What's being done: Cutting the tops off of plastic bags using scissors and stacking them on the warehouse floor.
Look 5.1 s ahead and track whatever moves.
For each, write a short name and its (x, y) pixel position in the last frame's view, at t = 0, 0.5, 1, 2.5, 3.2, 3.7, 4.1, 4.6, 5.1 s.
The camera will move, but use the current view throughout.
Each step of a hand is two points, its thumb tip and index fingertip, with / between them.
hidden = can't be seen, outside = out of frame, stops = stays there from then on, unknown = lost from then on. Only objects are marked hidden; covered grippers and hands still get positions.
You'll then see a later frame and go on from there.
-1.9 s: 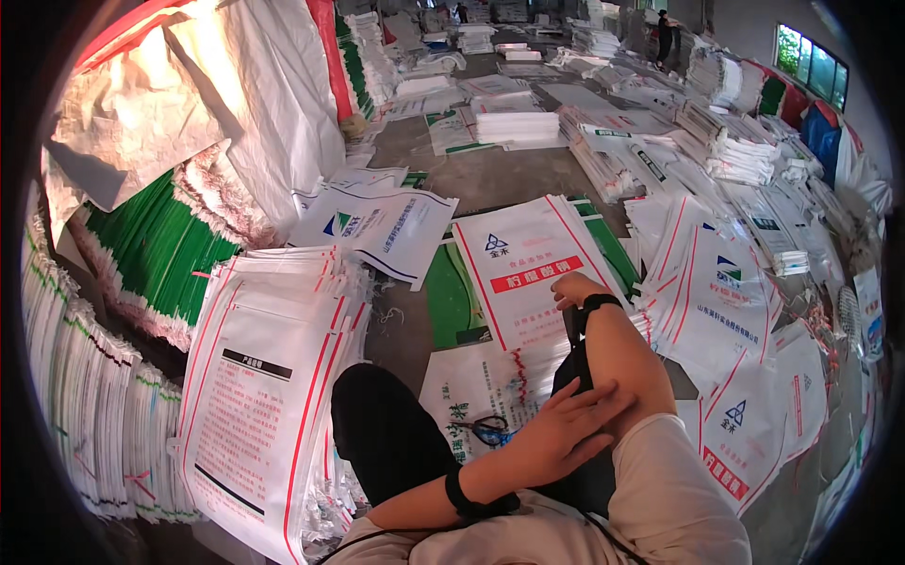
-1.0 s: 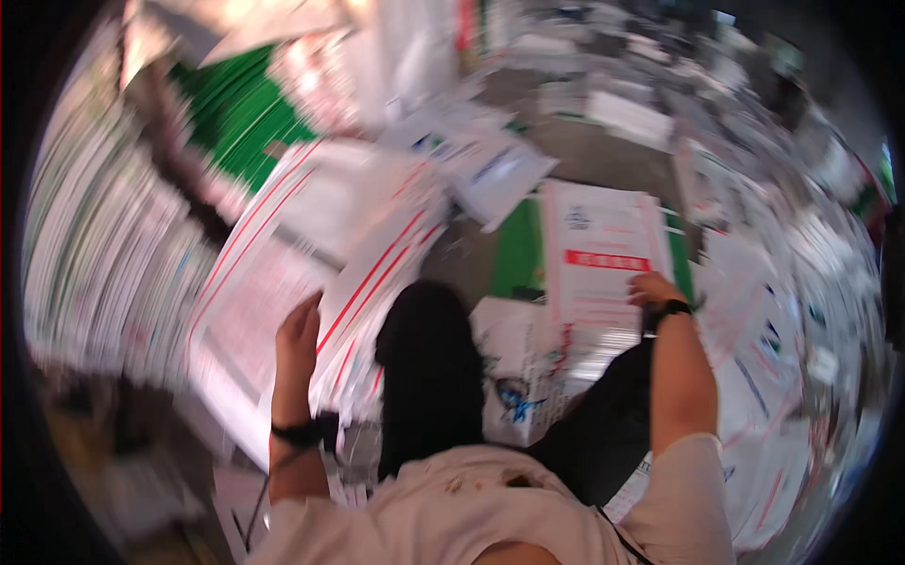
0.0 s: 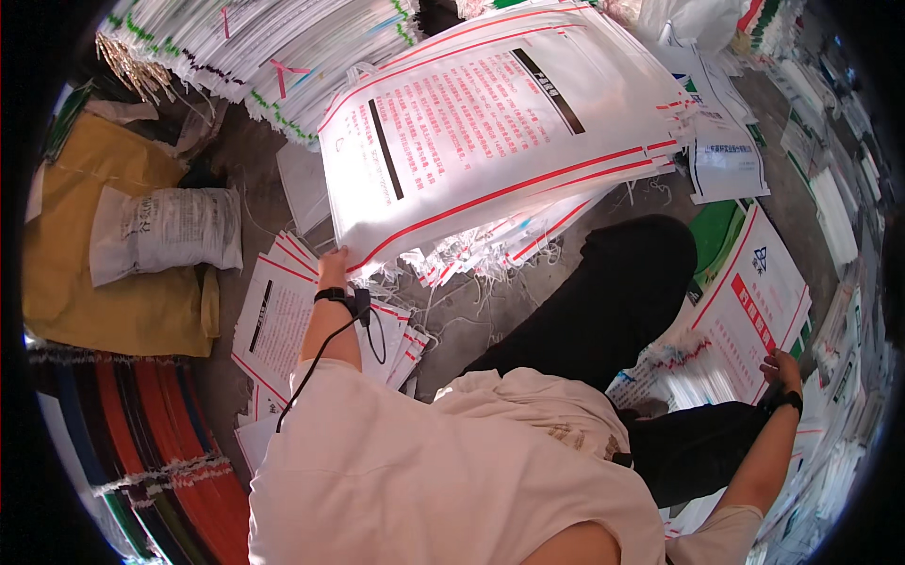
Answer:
white woven bag with red print: (478, 124) (483, 127) (496, 82) (595, 117) (689, 116) (681, 125) (696, 103) (686, 186) (692, 186)
left hand: (345, 246)/(347, 249) (340, 217)/(343, 218) (489, 112)/(487, 108) (483, 137)/(482, 131) (437, 151)/(426, 132) (418, 74)/(418, 47) (706, 206)/(729, 157) (672, 217)/(690, 175) (613, 232)/(639, 218)
right hand: (776, 347)/(771, 350) (777, 349)/(770, 349) (767, 342)/(762, 343) (663, 158)/(663, 152) (803, 199)/(792, 193) (795, 206)/(779, 201) (775, 184)/(759, 175) (718, 185)/(703, 189) (614, 342)/(614, 339)

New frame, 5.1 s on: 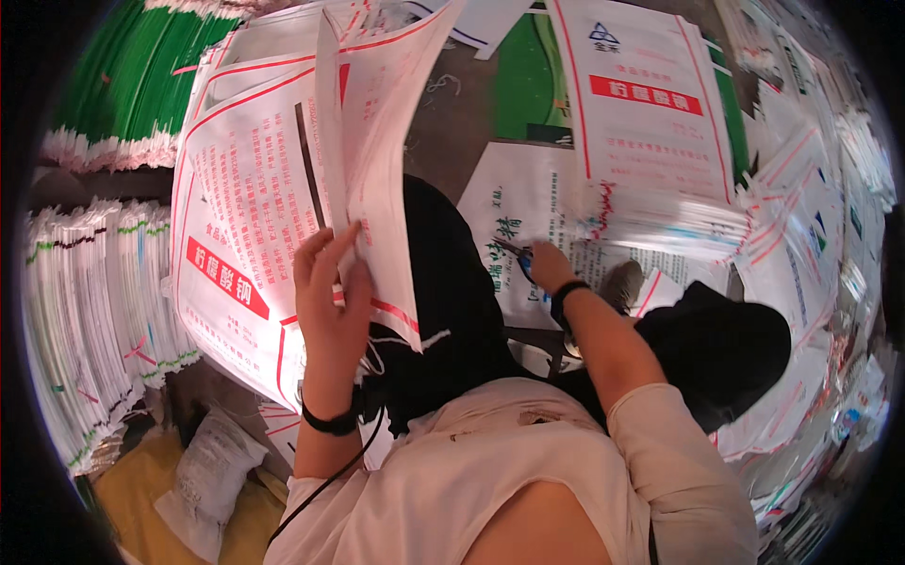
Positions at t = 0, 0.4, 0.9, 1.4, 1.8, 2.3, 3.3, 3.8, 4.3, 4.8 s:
scissors with blue-wrapped black handles: (520, 256) (528, 260) (521, 234) (547, 229) (473, 376) (434, 365) (409, 338) (401, 341) (406, 312) (413, 336)
white woven bag with red print: (325, 169) (323, 182) (294, 209) (267, 237) (259, 250) (253, 255) (285, 200) (282, 212) (279, 216) (262, 229)
left hand: (346, 272)/(348, 234) (399, 332)/(387, 319) (418, 332)/(403, 324) (393, 328)/(391, 306) (342, 353)/(354, 307) (344, 360)/(347, 305) (376, 324)/(391, 305) (325, 345)/(348, 311) (346, 337)/(330, 313) (343, 336)/(341, 330)
right hand: (530, 255)/(530, 250) (544, 269)/(541, 256) (521, 249)/(531, 227) (516, 273)/(519, 188) (470, 425)/(448, 364) (427, 414)/(412, 363) (390, 371)/(390, 333) (385, 369)/(371, 304) (390, 345)/(390, 292) (402, 374)/(388, 325)

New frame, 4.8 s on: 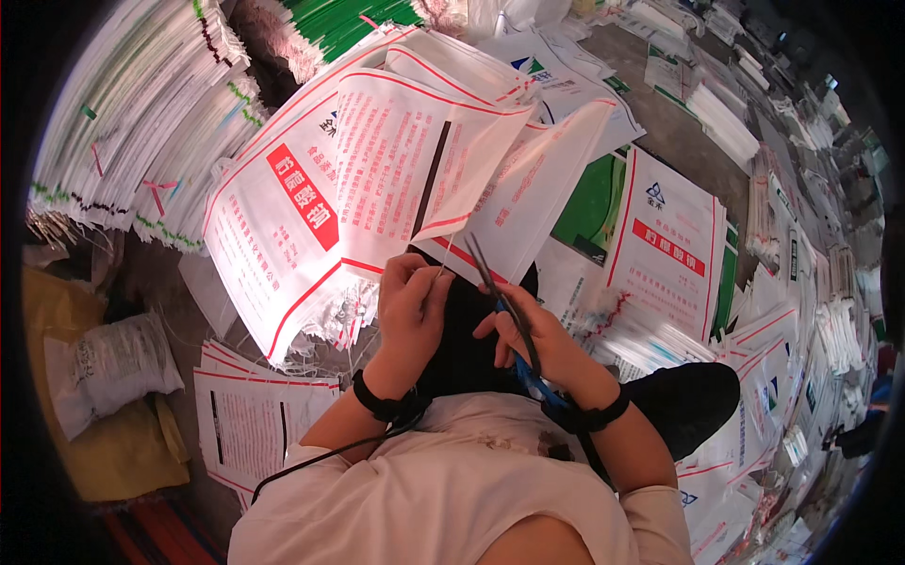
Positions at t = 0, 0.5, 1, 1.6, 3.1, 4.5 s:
scissors with blue-wrapped black handles: (503, 304) (480, 291) (488, 283) (469, 278) (545, 336) (545, 336)
white woven bag with red print: (450, 169) (448, 169) (462, 164) (463, 160) (445, 187) (430, 150)
left hand: (447, 279)/(446, 275) (421, 264)/(443, 276) (421, 260)/(437, 276) (438, 267)/(446, 263) (390, 259)/(407, 281) (226, 209)/(234, 205)
right hand: (498, 318)/(489, 288) (489, 298)/(464, 279) (483, 298)/(463, 280) (469, 273)/(452, 270) (572, 301)/(576, 300) (556, 207)/(556, 185)

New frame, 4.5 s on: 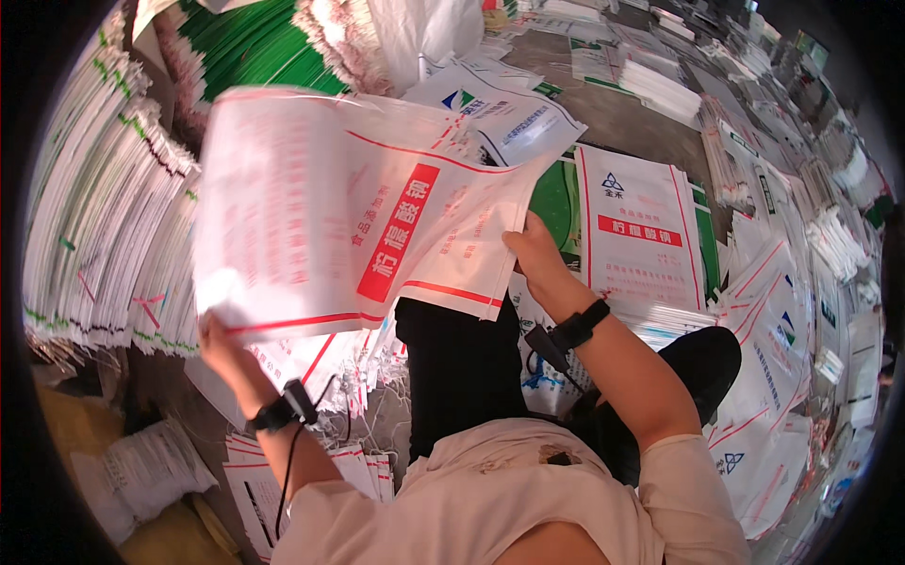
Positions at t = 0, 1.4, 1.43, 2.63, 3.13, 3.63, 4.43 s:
white woven bag with red print: (375, 219) (656, 168) (659, 174) (634, 230) (646, 230) (654, 232) (641, 232)
left hand: (212, 315)/(218, 310) (324, 268)/(310, 255) (322, 268)/(308, 256) (313, 269)/(299, 259) (322, 265)/(310, 255) (325, 264)/(312, 254) (318, 268)/(305, 257)
right hand: (504, 236)/(501, 214) (717, 246)/(724, 233) (711, 251)/(720, 239) (644, 303)/(646, 302) (638, 298)/(639, 301) (649, 287)/(649, 289) (636, 304)/(636, 309)

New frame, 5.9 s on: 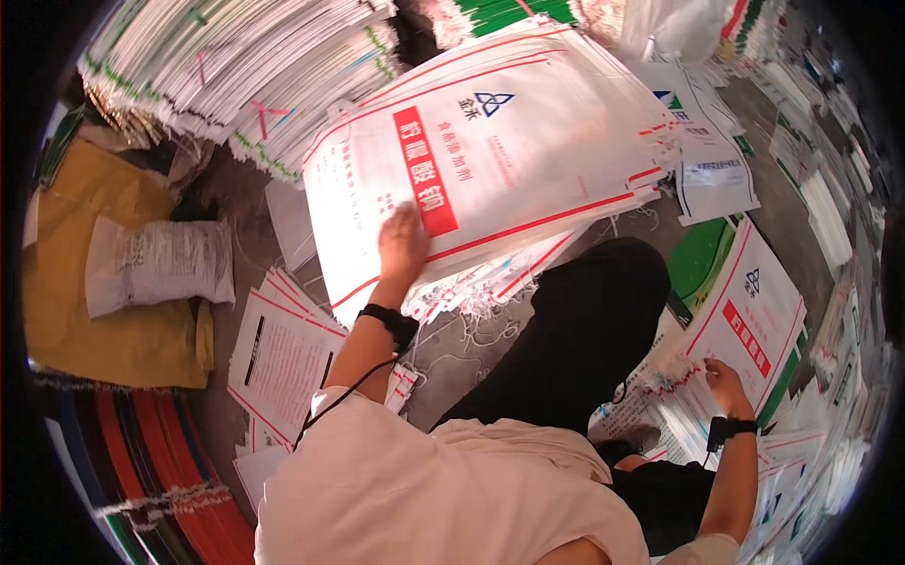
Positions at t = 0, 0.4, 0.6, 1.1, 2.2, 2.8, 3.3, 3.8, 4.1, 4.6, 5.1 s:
scissors with blue-wrapped black handles: (617, 393) (617, 393) (617, 393) (617, 393) (617, 393) (617, 393) (611, 375) (674, 363) (765, 372) (556, 387) (545, 359)
white woven bag with red print: (467, 158) (472, 164) (466, 160) (474, 176) (579, 195) (577, 246) (579, 245) (589, 249) (590, 228) (599, 215) (600, 211)
left hand: (427, 231)/(421, 211) (346, 269)/(337, 273) (337, 268)/(333, 270) (512, 227)/(533, 228) (437, 252)/(447, 249) (496, 267)/(504, 265) (511, 270)/(512, 269) (487, 275)/(493, 259) (464, 269)/(494, 243) (464, 273)/(510, 240) (468, 277)/(503, 242)
right hand: (711, 376)/(709, 363) (711, 377)/(709, 364) (711, 379)/(709, 366) (723, 336)/(716, 323) (760, 246)/(765, 204) (638, 361)/(634, 363) (597, 390)/(612, 378) (671, 358)/(690, 353) (766, 357)/(762, 354) (557, 402)/(536, 378) (539, 370)/(526, 346)

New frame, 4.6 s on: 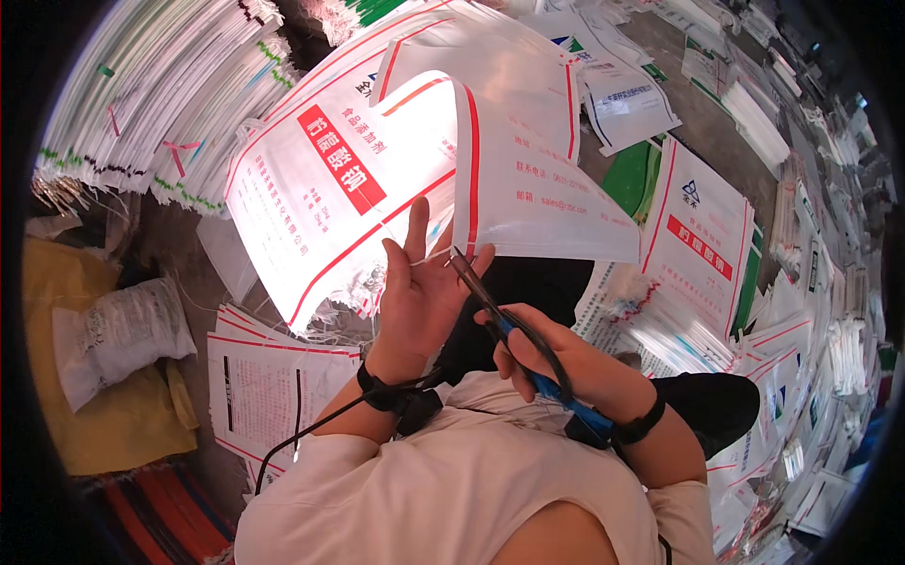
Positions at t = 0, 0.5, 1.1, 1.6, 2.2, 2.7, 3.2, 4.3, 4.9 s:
scissors with blue-wrapped black handles: (502, 319) (483, 297) (473, 282) (592, 252) (583, 333) (570, 333) stops
white woven bag with red print: (509, 155) (509, 152) (509, 154) (506, 154) (513, 168) (516, 176) (562, 196) (725, 236) (696, 245)
left hand: (383, 238)/(420, 195) (388, 240)/(416, 200) (419, 243)/(456, 221) (405, 240)/(435, 221) (354, 224)/(383, 212) (369, 246)/(390, 236) (417, 332)/(400, 332) (413, 149)/(399, 127) (408, 144)/(399, 123)
right hand: (509, 335)/(484, 321) (480, 308)/(465, 293) (463, 295)/(459, 282) (597, 244)/(567, 222) (583, 337)/(592, 327) (614, 223)/(600, 210) (689, 197)/(681, 185) (733, 323)/(730, 320) (683, 328)/(687, 330)

